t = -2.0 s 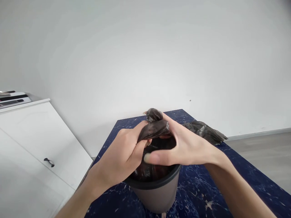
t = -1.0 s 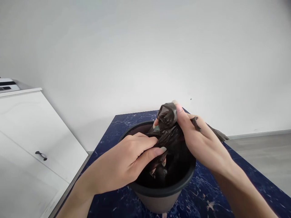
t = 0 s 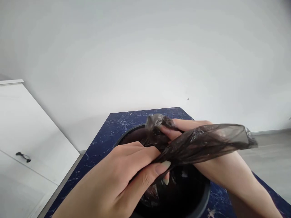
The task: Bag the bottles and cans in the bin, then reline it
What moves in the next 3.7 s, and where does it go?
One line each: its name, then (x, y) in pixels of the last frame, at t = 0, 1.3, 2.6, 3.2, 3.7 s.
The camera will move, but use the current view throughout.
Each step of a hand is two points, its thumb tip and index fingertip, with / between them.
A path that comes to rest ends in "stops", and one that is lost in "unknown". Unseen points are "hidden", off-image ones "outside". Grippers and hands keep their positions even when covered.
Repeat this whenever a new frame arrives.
black bag of bottles and cans: (164, 173) (163, 186) (163, 176) (153, 175) (150, 168)
left hand: (161, 163)/(160, 187) (155, 164)/(157, 179) (144, 135)/(159, 150) (149, 138)/(146, 144) (128, 129)/(124, 133)
right hand: (164, 132)/(169, 151) (172, 166)/(166, 194) (181, 152)/(175, 168) (173, 157)/(175, 169) (180, 165)/(194, 174)

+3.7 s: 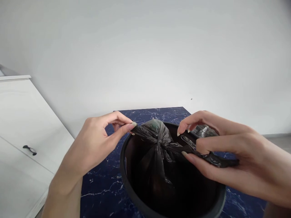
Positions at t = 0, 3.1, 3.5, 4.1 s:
mauve bin with dark rim: (173, 191) (165, 163) (162, 158) (159, 149)
black bag of bottles and cans: (158, 160) (248, 181) (245, 183) (240, 188)
left hand: (136, 124)/(132, 127) outside/(176, 176) (177, 199)/(172, 168) (178, 184)/(168, 158)
right hand: (188, 159)/(201, 167) outside/(284, 164) unknown

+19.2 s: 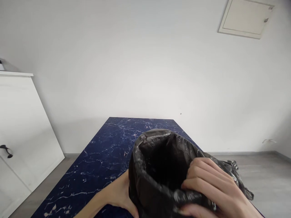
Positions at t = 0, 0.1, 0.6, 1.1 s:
mauve bin with dark rim: (166, 179) (165, 173) (177, 139) (183, 138)
empty black bin liner: (166, 170) (165, 166) (180, 130) (185, 127)
left hand: outside/(138, 154) (128, 200)/(132, 150) (129, 161)/(124, 147) (122, 153)/(116, 148)
right hand: (176, 200)/(184, 193) (171, 182)/(182, 181) (175, 128)/(186, 132) (180, 130)/(182, 119)

